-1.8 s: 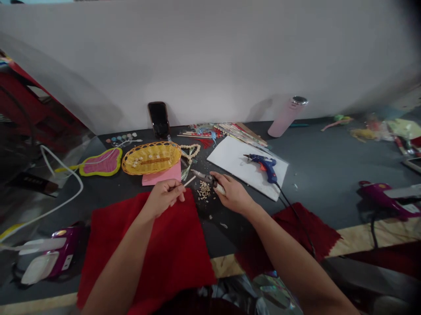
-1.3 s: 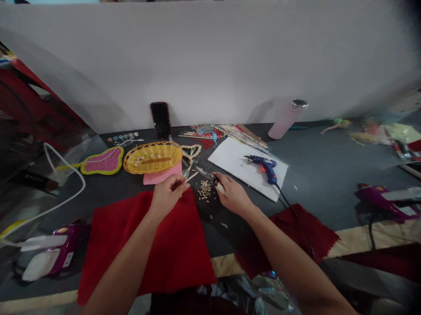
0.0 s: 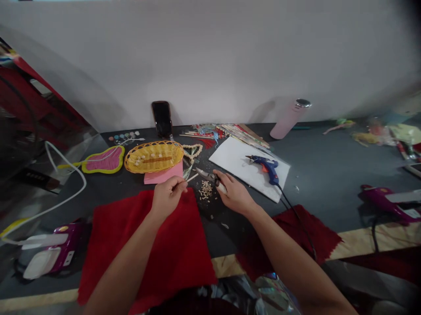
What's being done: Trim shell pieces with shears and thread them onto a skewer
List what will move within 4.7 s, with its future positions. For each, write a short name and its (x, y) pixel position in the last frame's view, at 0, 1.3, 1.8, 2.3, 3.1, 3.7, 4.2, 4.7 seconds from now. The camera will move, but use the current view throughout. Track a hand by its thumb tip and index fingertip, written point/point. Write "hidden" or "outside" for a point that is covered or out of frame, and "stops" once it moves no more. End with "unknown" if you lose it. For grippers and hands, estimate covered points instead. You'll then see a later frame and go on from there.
right hand: (219, 188)/(214, 171) (220, 191)/(212, 172) (219, 192)/(211, 179) (219, 189)/(213, 172) (219, 191)/(212, 175) (221, 192)/(212, 176) (221, 191)/(211, 174) (222, 195)/(211, 179)

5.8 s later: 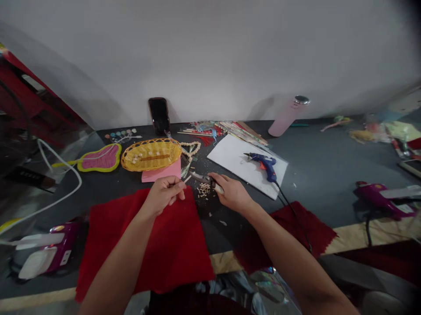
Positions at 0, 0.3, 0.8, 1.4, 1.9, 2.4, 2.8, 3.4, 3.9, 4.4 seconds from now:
pruning shears with red and black handles: (210, 181) (210, 181) (217, 169) (218, 173) (221, 176) stops
thin wooden skewer: (181, 185) (182, 185) (174, 183) (172, 187) (172, 184) (174, 180) (175, 179) (191, 186) (192, 189) (183, 196)
small pale shell piece: hidden hidden hidden hidden hidden hidden (188, 147) (206, 178) (205, 179) (200, 185)
left hand: (185, 183)/(184, 189) (184, 184)/(183, 190) (184, 179)/(183, 184) (184, 179)/(182, 179) (184, 179)/(184, 179) (183, 178)/(184, 179) (183, 177)/(183, 179) (194, 187)/(199, 176) (196, 190)/(202, 179) (197, 189)/(200, 187)
right hand: (219, 191)/(209, 175) (218, 191)/(208, 178) (219, 180)/(220, 165) (220, 183)/(223, 169) (198, 160)/(194, 158) (184, 155)/(186, 154) (191, 148)/(190, 150) (209, 176)/(208, 180) (208, 179)/(206, 182) (204, 184)/(202, 186)

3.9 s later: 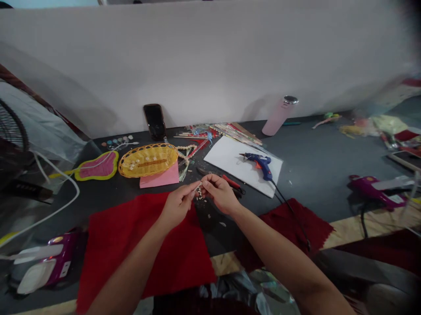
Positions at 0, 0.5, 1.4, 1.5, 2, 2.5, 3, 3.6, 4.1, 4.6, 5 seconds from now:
thin wooden skewer: (189, 192) (181, 199) (181, 198) (181, 198) (180, 198) (177, 201) (179, 201) stops
small pale shell piece: (201, 182) (197, 187) (196, 190) stops
left hand: (194, 193)/(199, 182) (194, 192)/(197, 189) (194, 192)/(198, 194) stops
right hand: (205, 181)/(203, 184) (200, 187)/(199, 189) (199, 194)/(195, 189) (199, 194)/(195, 190) (201, 192)/(196, 189) (200, 192)/(198, 194) (201, 192)/(197, 192) stops

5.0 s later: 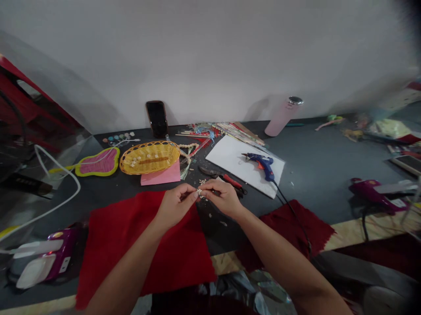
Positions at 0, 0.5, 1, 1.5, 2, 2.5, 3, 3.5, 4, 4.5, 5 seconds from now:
pruning shears with red and black handles: (220, 177) (220, 177) (220, 177) (220, 177) (220, 177) (220, 176) (225, 164) (205, 177) (202, 178) (203, 179) (204, 181)
thin wooden skewer: (183, 198) (182, 199) (182, 199) (181, 199) (177, 196) (178, 184) (180, 177) (170, 177) (174, 178) (176, 182) (177, 183)
left hand: (197, 194)/(199, 196) (197, 194)/(199, 196) (197, 194)/(199, 196) (197, 194)/(200, 196) (191, 189)/(192, 190) (187, 182)/(189, 186) (191, 174)/(192, 178) (181, 172)/(183, 174) (185, 178)/(187, 179) (188, 180)/(191, 184) (189, 181)/(192, 183)
right hand: (202, 193)/(198, 190) (202, 193)/(198, 191) (201, 193)/(198, 192) (201, 193)/(197, 192) (209, 186)/(202, 186) (220, 183)/(225, 181) (221, 173)/(221, 172) (214, 190)/(204, 182) (210, 190)/(204, 182) (210, 188)/(206, 170) (213, 190)/(205, 175)

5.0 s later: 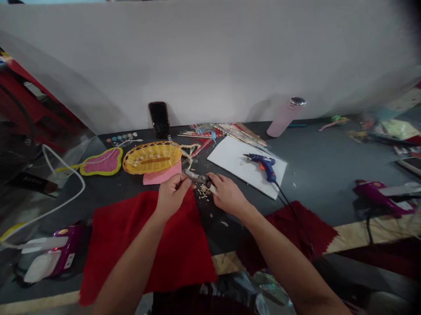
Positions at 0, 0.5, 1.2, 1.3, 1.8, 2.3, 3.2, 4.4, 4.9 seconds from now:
pruning shears with red and black handles: (205, 181) (206, 184) (211, 173) (212, 173) (211, 173) stops
left hand: (190, 181)/(193, 183) (193, 184)/(194, 187) (190, 178)/(190, 176) (189, 178)/(190, 180) (187, 180)/(190, 187) (190, 179)/(190, 177) (186, 179)/(189, 180) (186, 178)/(188, 177) (185, 178)/(188, 176)
right hand: (214, 190)/(207, 175) (214, 192)/(204, 171) (216, 183)/(212, 166) (216, 181)/(213, 164) (215, 182)/(212, 166) (215, 183)/(212, 167) (212, 184)/(209, 169) (214, 184)/(210, 176) (212, 185)/(209, 179)

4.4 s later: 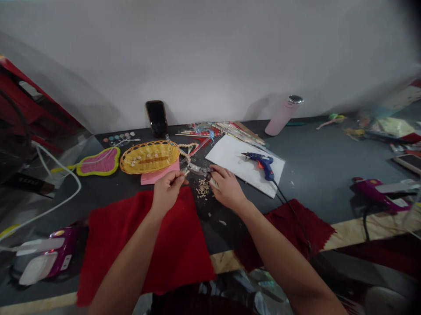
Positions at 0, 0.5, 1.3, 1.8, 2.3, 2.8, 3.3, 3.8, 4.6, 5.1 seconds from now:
left hand: (183, 177)/(186, 177) (182, 177)/(185, 175) (185, 178)/(189, 180) (186, 179)/(190, 184) (189, 180)/(189, 178) (187, 179)/(187, 177) (186, 179)/(187, 179) (186, 179)/(188, 181) (188, 179)/(189, 182) (188, 180)/(189, 185)

